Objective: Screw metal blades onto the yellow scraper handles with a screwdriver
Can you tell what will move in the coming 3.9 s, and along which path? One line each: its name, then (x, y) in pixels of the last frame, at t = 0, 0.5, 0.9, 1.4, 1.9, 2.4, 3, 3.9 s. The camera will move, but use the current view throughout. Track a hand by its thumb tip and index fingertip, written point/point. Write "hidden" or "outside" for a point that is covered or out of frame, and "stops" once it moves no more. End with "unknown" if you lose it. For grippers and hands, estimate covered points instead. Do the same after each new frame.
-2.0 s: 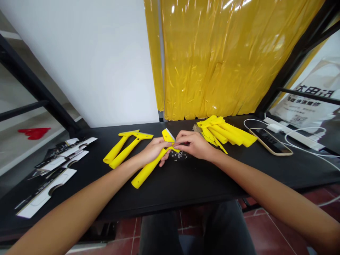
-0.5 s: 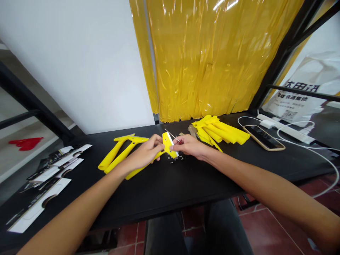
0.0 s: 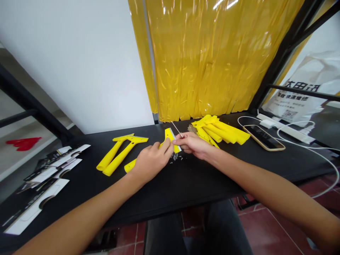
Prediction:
yellow scraper with metal blade: (159, 148) (160, 146) (148, 147) (146, 153) (148, 153) (158, 163) (157, 165) (154, 156)
small thin screwdriver: (180, 133) (181, 132) (187, 123) (179, 144) (183, 132) (178, 134) (174, 135) (175, 137)
left hand: (165, 152)/(174, 147) (166, 151)/(174, 145) (163, 144)/(165, 144) (159, 138)/(155, 136) (161, 140)/(160, 138) (174, 149)/(169, 147) (173, 152)/(169, 149) (165, 140)/(159, 140)
right hand: (171, 145)/(178, 142) (171, 142)/(176, 141) (180, 130)/(183, 136) (177, 150)/(176, 150) (182, 143)/(182, 142) (170, 142)/(171, 142) (169, 147)/(174, 143) (178, 138)/(171, 137)

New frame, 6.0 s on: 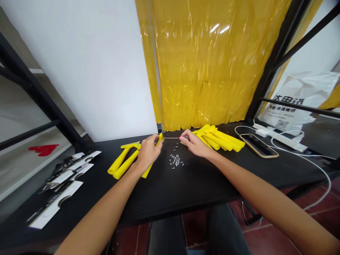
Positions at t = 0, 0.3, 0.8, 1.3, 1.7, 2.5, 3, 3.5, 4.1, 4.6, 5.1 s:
yellow scraper with metal blade: (151, 160) (152, 160) (151, 159) (152, 160) (151, 160) (151, 160) (152, 160) (149, 153) (147, 157) (148, 158) (153, 159)
small thin screwdriver: (178, 139) (177, 140) (177, 139) (177, 142) (177, 140) (177, 141) (178, 142) (190, 126) (181, 149) stops
left hand: (162, 142)/(161, 142) (162, 142)/(161, 141) (161, 141)/(161, 141) (162, 141)/(161, 140) (161, 141)/(160, 139) (161, 140)/(160, 140) (161, 141)/(161, 140) (158, 138)/(157, 136) (162, 142)/(161, 143) (164, 145)/(163, 146) (168, 146)/(169, 148)
right hand: (180, 138)/(182, 140) (178, 143)/(180, 142) (179, 139)/(181, 143) (179, 139)/(180, 147) (179, 141)/(178, 145) (178, 144)/(179, 146) (177, 140)/(183, 147) (189, 129)/(191, 131) (178, 149)/(175, 148) (176, 151)/(174, 151) (175, 145)/(174, 144)

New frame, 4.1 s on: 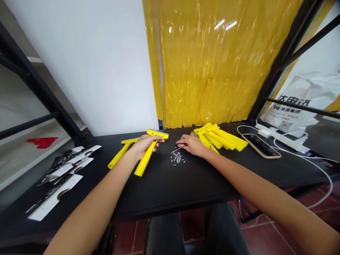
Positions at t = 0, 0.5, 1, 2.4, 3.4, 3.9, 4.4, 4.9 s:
yellow scraper with metal blade: (148, 152) (149, 153) (154, 154) (158, 158) (158, 150) (154, 151) (160, 154) (154, 153)
small thin screwdriver: (183, 145) (180, 147) (182, 145) (183, 142) (190, 134) (182, 141) (185, 138) (182, 145)
left hand: (163, 137)/(163, 139) (166, 141)/(164, 141) (170, 142)/(171, 143) (175, 144)/(172, 150) (175, 147)/(181, 144) (165, 135)/(163, 135) (172, 141)/(171, 138) (165, 138)/(162, 138)
right hand: (180, 145)/(176, 144) (177, 148)/(176, 148) (178, 141)/(176, 141) (177, 143)/(177, 139) (178, 140)/(183, 143) (182, 148)/(180, 147) (179, 138)/(178, 138) (181, 146)/(180, 147)

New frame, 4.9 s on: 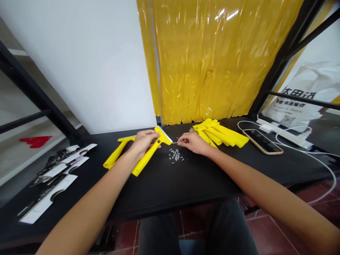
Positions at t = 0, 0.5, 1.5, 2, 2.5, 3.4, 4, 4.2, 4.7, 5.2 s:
yellow scraper with metal blade: (151, 151) (150, 151) (162, 157) (161, 157) (162, 155) (161, 157) (163, 155) (164, 154) (168, 151) (167, 148)
small thin screwdriver: (181, 142) (180, 148) (184, 143) (184, 130) (180, 132) (179, 149) (183, 136) (185, 129) (181, 133) (186, 129)
left hand: (163, 135)/(160, 135) (162, 136)/(160, 136) (177, 143)/(178, 140) (177, 145)/(176, 144) (176, 143)/(176, 143) (176, 145)/(177, 144) (176, 142)/(177, 142) (176, 143)/(176, 143) (175, 145)/(178, 142) (173, 150)/(177, 134)
right hand: (179, 144)/(179, 144) (179, 151)/(177, 150) (178, 140)/(173, 140) (174, 140)/(178, 138) (174, 140)/(177, 133) (176, 140)/(176, 139) (175, 138)/(178, 138) (174, 139)/(179, 135) (173, 141)/(176, 140) (176, 137)/(182, 140)

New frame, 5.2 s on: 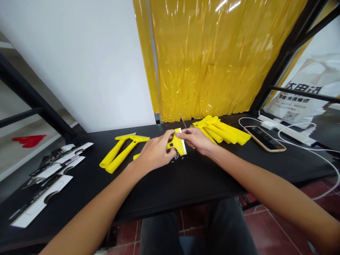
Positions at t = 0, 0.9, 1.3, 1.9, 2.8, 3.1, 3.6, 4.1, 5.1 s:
yellow scraper with metal blade: (166, 147) (159, 146) (150, 149) (148, 148) (149, 151) (148, 151) (149, 151) (148, 151) (152, 153)
small thin screwdriver: (185, 127) (185, 129) (177, 127) (177, 129) (179, 131) (178, 130) (179, 132) (179, 132) (179, 135)
left hand: (173, 149)/(177, 133) (168, 144)/(174, 134) (166, 134)/(162, 140) (160, 132)/(158, 135) (163, 135)/(161, 140) (161, 134)/(159, 139) (162, 135)/(160, 140) (161, 136)/(160, 141) (164, 139)/(161, 144)
right hand: (175, 135)/(181, 138) (181, 131)/(184, 136) (182, 127)/(176, 132) (182, 131)/(176, 130) (182, 130)/(180, 124) (182, 129)/(182, 129) (182, 131)/(183, 134) (180, 135)/(181, 132) (180, 133)/(185, 138)

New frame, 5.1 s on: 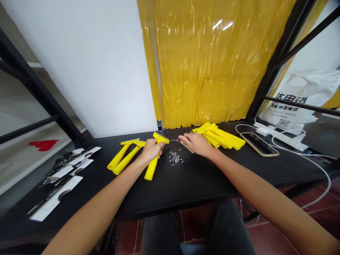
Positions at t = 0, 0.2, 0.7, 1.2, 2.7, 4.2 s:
yellow scraper with metal blade: (155, 157) (154, 156) (154, 155) (153, 155) (152, 153) (141, 153)
small thin screwdriver: (179, 140) (179, 139) (179, 138) (180, 138) (180, 139) (185, 131)
left hand: (166, 143)/(162, 148) (165, 143)/(162, 147) (164, 142)/(161, 146) (164, 141)/(161, 146) (163, 140)/(160, 139) (175, 137)/(177, 136)

